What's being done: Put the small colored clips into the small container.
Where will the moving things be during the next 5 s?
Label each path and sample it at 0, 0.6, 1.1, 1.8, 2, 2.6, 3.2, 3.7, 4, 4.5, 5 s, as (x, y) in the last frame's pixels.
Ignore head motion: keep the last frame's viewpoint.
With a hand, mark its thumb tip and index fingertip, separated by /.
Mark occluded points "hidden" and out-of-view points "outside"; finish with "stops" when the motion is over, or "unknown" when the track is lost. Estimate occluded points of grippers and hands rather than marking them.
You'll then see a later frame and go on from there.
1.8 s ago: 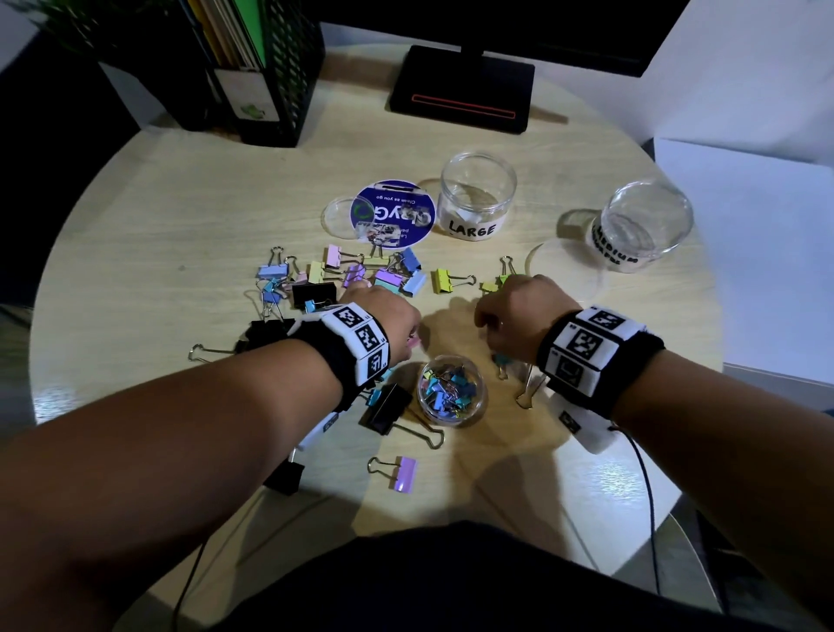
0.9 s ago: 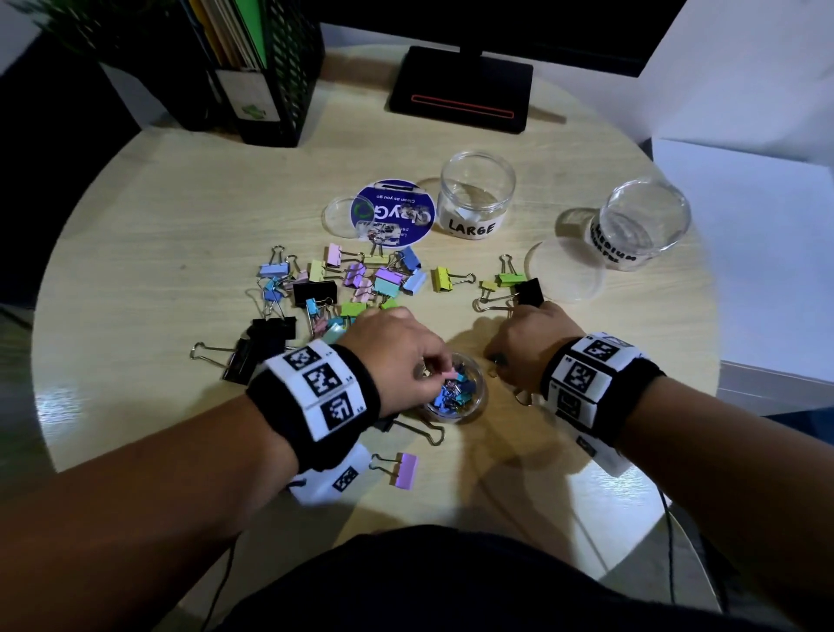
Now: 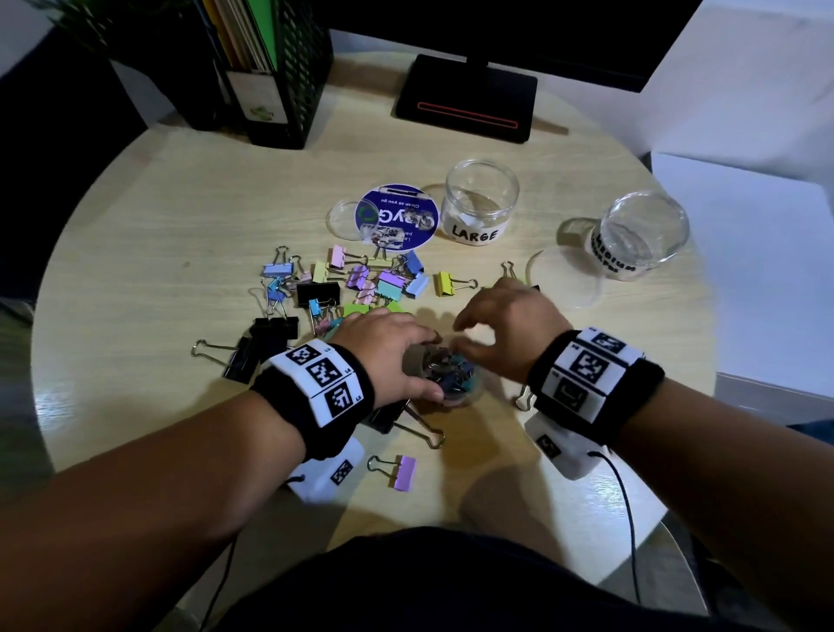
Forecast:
small yellow-green binder clip: hidden hidden hidden hidden (505, 285) (494, 309) (494, 313) (494, 316) hidden hidden hidden
left hand: (452, 389)/(437, 331) (401, 276)/(401, 260) (395, 290)/(394, 275) (387, 285)/(410, 276) (389, 281)/(408, 275) (369, 292)/(385, 276) (383, 333)/(390, 321) (401, 326)/(399, 319) (452, 350)/(454, 338) (357, 370)/(367, 350) (353, 387)/(370, 371)
right hand: (450, 342)/(453, 331) (477, 299)/(490, 296) (489, 314)/(486, 309) (490, 297)/(492, 294) (503, 298)/(501, 281) (500, 320)/(481, 294) (500, 335)/(480, 302) (493, 330)/(480, 293) (469, 330)/(463, 318) (434, 376)/(433, 331) (434, 369)/(427, 327)

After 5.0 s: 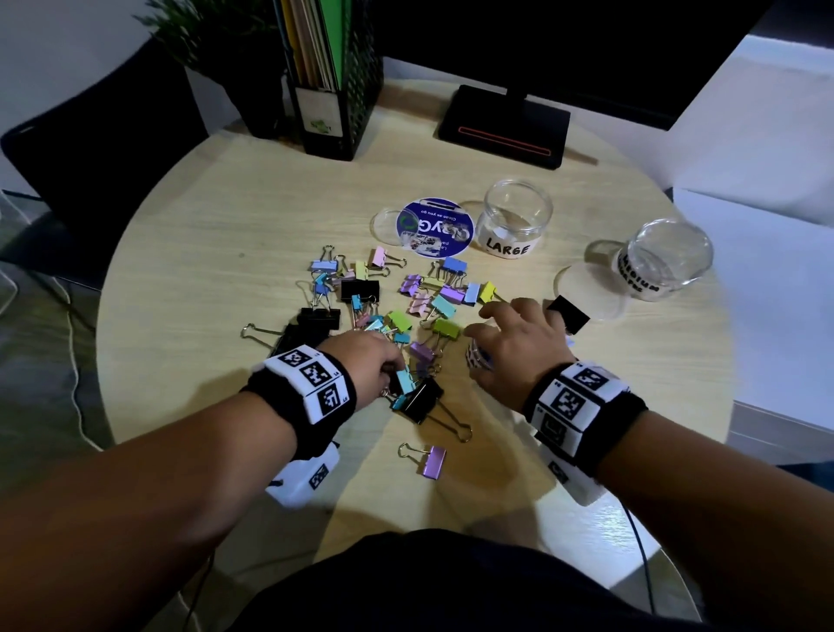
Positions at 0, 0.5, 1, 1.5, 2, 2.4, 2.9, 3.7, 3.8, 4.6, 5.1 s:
small clear round container: (480, 357) (501, 346) (501, 346) (501, 346) (498, 351) (479, 373) (480, 362) stops
large black binder clip: (422, 399) (418, 435) (428, 437) stops
small yellow binder clip: hidden hidden hidden hidden (461, 331) (469, 352) hidden hidden hidden hidden hidden
left hand: (389, 376)/(405, 364) (380, 372)/(391, 352) (394, 366)/(409, 357) (398, 374)/(423, 370) (471, 341)/(475, 321) (481, 361)/(483, 340) (382, 382)/(393, 374) (372, 366)/(372, 361) (384, 366)/(395, 356) (392, 375)/(387, 367) (433, 353)/(424, 347)
right hand: (468, 364)/(462, 326) (435, 403)/(414, 383) (428, 381)/(416, 366) (450, 387)/(439, 385) (518, 336)/(516, 321) (500, 354)/(494, 334) (441, 394)/(421, 382) (405, 400)/(395, 390) (402, 401)/(393, 393) (419, 407)/(410, 402) (498, 351)/(498, 345)

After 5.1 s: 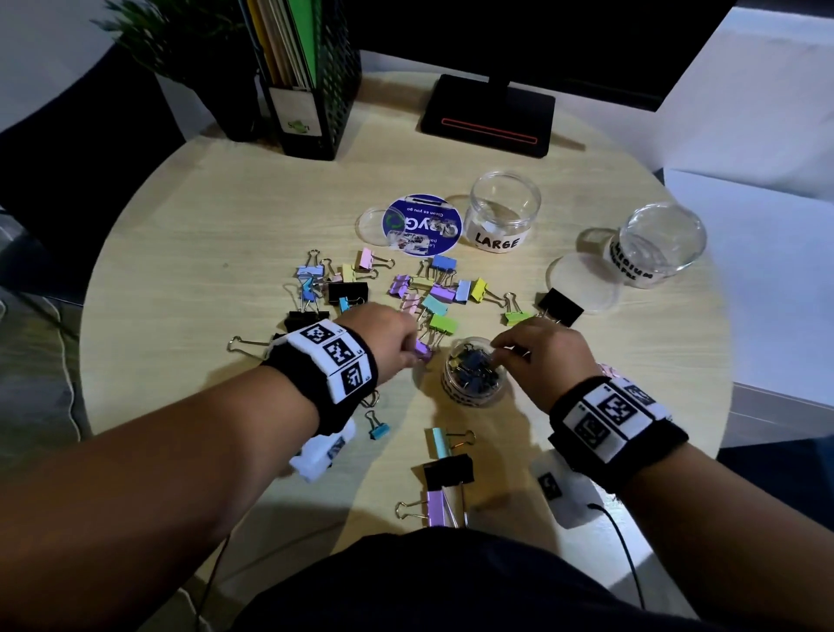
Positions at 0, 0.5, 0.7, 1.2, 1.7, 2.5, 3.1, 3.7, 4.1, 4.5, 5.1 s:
small clear round container: (474, 371) (464, 375) (462, 373) (462, 376) (460, 375) (458, 376) (477, 350) stops
small teal binder clip: (379, 431) (379, 431) (379, 431) (390, 421) (429, 362) hidden hidden hidden hidden hidden hidden
small pink binder clip: hidden hidden hidden hidden hidden hidden hidden hidden hidden (405, 390) (414, 407)
left hand: (425, 357)/(415, 351) (452, 371)/(448, 361) (391, 432)/(391, 408) (389, 426)/(412, 402) (435, 377)/(436, 363) (369, 386)/(381, 372) (377, 325)/(379, 321) (331, 357)/(324, 359) (330, 378)/(330, 364) (334, 359)/(340, 354) (337, 312)/(330, 306)
right hand: (491, 351)/(492, 345) (496, 368)/(477, 349) (459, 381)/(462, 333) (452, 401)/(464, 330) (452, 402)/(461, 332) (450, 404)/(460, 332) (463, 373)/(481, 310) (389, 401)/(374, 392) (383, 390)/(351, 367) (422, 395)/(424, 390) (428, 397)/(423, 395)

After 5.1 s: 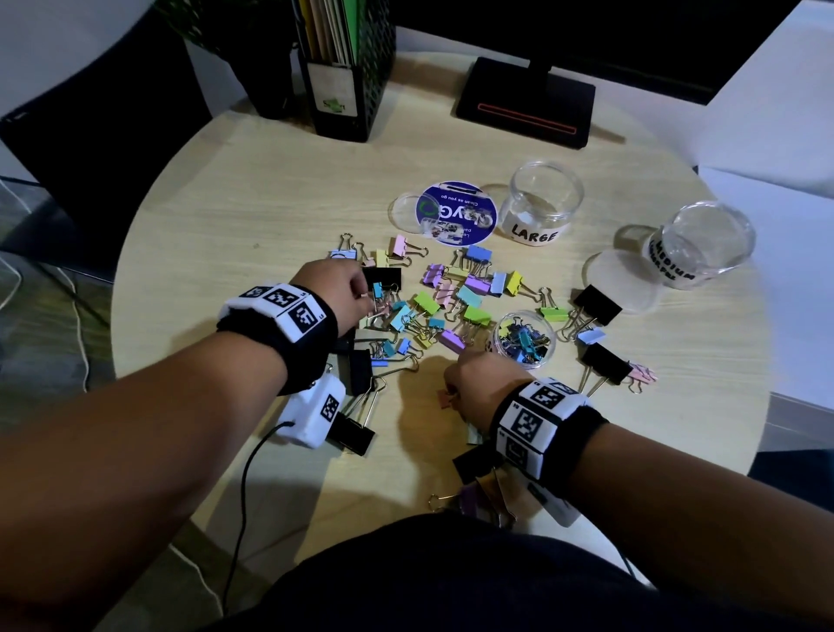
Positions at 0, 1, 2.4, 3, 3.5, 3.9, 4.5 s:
small blue binder clip: (378, 291) hidden (472, 301) hidden hidden hidden hidden
left hand: (373, 298)/(366, 292) (395, 340)/(395, 343) (485, 310)/(492, 295) (386, 343)/(396, 337) (380, 339)/(396, 336) (421, 335)/(437, 328) (394, 339)/(399, 310)
right hand: (461, 389)/(454, 387) (515, 342)/(498, 332) (522, 402)/(506, 400) (513, 350)/(518, 306) (509, 361)/(530, 287) (508, 360)/(526, 294) (434, 391)/(419, 353)

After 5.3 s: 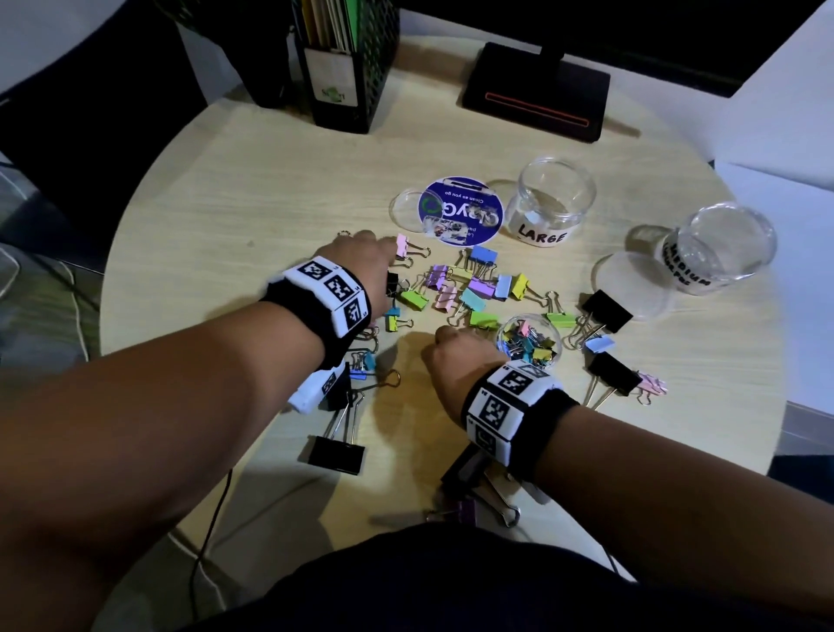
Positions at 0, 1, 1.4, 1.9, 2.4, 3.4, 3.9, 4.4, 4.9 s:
small clear round container: (528, 343) (528, 343) (528, 343) (528, 343) (528, 343) (518, 357) (494, 366) (479, 361) (479, 361)
medium violet binder clip: (459, 349) (459, 349) (459, 349) (506, 404) (500, 386) (477, 415) stops
small yellow binder clip: (392, 323) (466, 329) (500, 332) (520, 334) hidden hidden hidden hidden hidden
left hand: (389, 298)/(388, 268) (427, 364)/(425, 348) (510, 337)/(507, 321) (539, 345)/(532, 321) (397, 353)/(398, 343) (423, 349)/(419, 350) (454, 343)/(450, 335) (487, 337)/(492, 326) (359, 343)/(374, 337)
right hand: (447, 377)/(436, 361) (487, 374)/(478, 360) (572, 339)/(560, 321) (497, 428)/(498, 414) (495, 424)/(492, 419) (506, 369)/(529, 304) (481, 385)/(502, 320) (517, 381)/(533, 340) (471, 435)/(449, 420)

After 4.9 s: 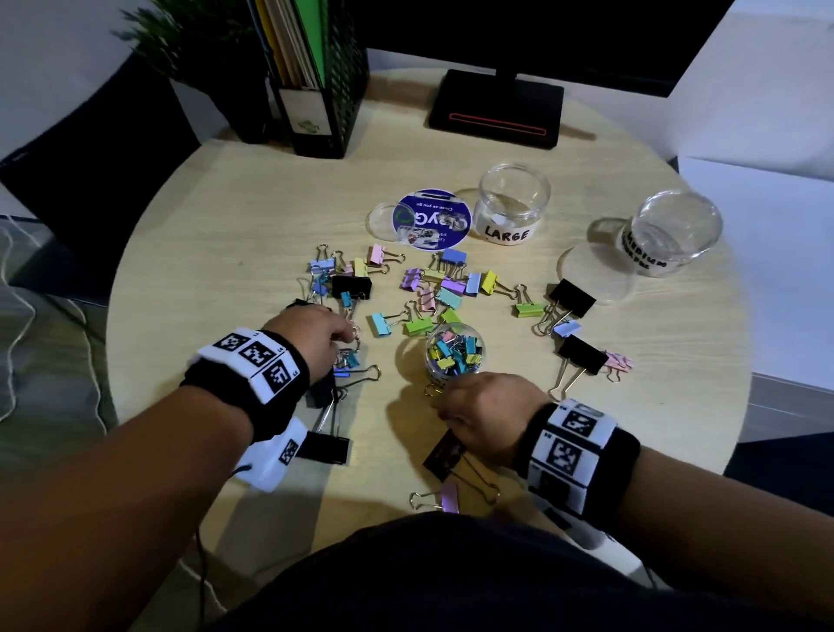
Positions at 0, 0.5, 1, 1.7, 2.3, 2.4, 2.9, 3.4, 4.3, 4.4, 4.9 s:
small clear round container: (453, 353) (453, 353) (453, 353) (453, 353) (453, 353) (453, 353) (449, 350) (417, 377) (411, 377) stops
small teal binder clip: hidden (307, 397) (307, 397) (307, 397) (320, 369) (322, 363) (334, 337) (411, 353) hidden hidden hidden
small blue binder clip: hidden hidden hidden (367, 388) (411, 368) (419, 364) (455, 347) hidden hidden hidden hidden
large black binder clip: (322, 388) (322, 388) (320, 403) (343, 377) stops
left hand: (340, 342)/(354, 337) (308, 361)/(322, 364) (309, 356)/(329, 351) (263, 366)/(275, 347) (313, 389)/(316, 373) (312, 393)/(315, 378) (335, 344)/(330, 335) (411, 353)/(425, 342) (354, 321)/(358, 313) (359, 328)/(353, 322) (355, 322)/(355, 319)
right hand: (444, 416)/(425, 405) (376, 393)/(356, 364) (366, 393)/(339, 373) (369, 378)/(375, 375) (464, 333)/(471, 327) (462, 339)/(464, 336) (468, 348)/(466, 340) (433, 355)/(427, 336) (418, 333)/(404, 315) (417, 327)/(412, 316) (422, 310)/(414, 302)

